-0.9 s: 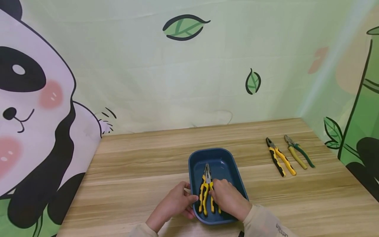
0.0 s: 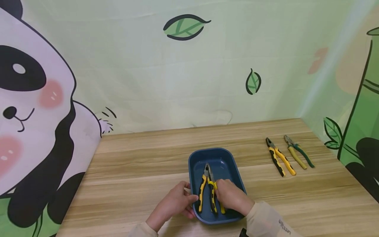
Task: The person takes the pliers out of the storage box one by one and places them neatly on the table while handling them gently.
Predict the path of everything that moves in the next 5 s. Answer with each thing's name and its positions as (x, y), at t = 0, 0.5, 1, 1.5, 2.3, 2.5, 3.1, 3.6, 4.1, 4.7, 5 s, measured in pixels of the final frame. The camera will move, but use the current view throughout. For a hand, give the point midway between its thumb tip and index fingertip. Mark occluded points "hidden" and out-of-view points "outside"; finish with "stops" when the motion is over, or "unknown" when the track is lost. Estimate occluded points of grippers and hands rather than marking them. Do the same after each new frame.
yellow and black needle-nose pliers: (213, 186) (214, 188) (214, 186) (214, 185) (216, 184) (216, 183) (217, 181) (217, 177) (216, 175) (215, 171) (215, 167)
right hand: (212, 186) (210, 186) (209, 188) (209, 187) (211, 183) (211, 184) (209, 176) (210, 172) (209, 170) (209, 168) (209, 165)

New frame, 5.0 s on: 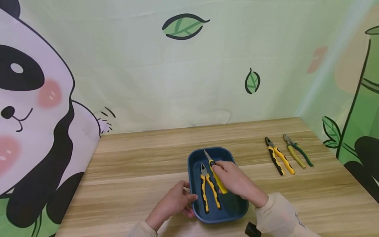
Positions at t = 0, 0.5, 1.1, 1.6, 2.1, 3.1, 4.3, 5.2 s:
yellow and black needle-nose pliers: (214, 167) (214, 161) (214, 155) (214, 150) (214, 145) (216, 139) (217, 138) (223, 138)
right hand: (208, 165) (209, 161) (210, 157) (209, 152) (209, 148) (208, 141) (212, 137) (218, 136)

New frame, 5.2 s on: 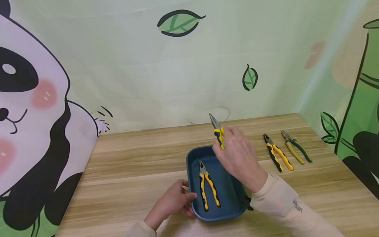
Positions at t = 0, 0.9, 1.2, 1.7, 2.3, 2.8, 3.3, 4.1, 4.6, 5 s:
yellow and black needle-nose pliers: (220, 136) (229, 136) (231, 135) (236, 135) (241, 135) (246, 134) (252, 134) (257, 132) (261, 131) (267, 131)
right hand: (215, 134) (224, 135) (226, 134) (230, 134) (235, 133) (240, 132) (246, 132) (250, 135) (253, 134) (258, 134)

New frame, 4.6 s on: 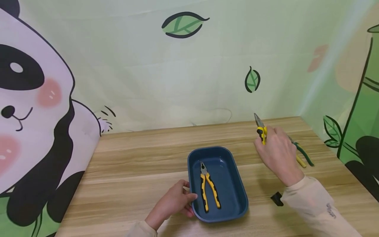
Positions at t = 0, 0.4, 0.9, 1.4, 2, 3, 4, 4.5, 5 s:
yellow and black needle-nose pliers: (263, 133) (269, 133) (272, 131) (272, 131) (270, 132) (265, 138) (262, 145) (261, 148) (260, 151)
right hand: (255, 136) (260, 136) (263, 133) (263, 132) (261, 134) (257, 140) (254, 145) (254, 144) (252, 147)

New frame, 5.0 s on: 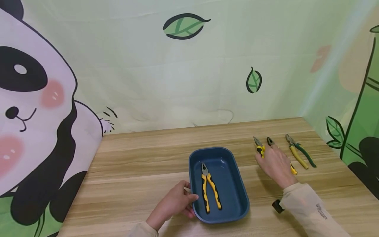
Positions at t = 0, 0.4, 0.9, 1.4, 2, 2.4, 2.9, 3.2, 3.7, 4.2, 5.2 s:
right hand: (254, 148) (254, 151) (253, 155) (253, 158) (252, 156) (253, 157) (253, 157) (253, 158) (254, 157) (254, 158) (251, 161)

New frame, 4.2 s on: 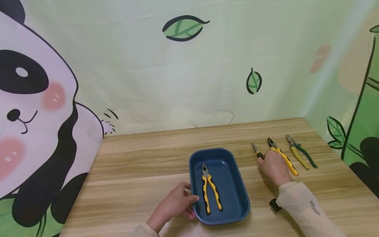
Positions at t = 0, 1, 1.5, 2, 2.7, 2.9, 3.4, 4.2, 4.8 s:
right hand: (255, 159) (251, 161) (249, 163) (248, 164) (249, 163) (248, 163) (248, 161) (248, 144) (247, 135)

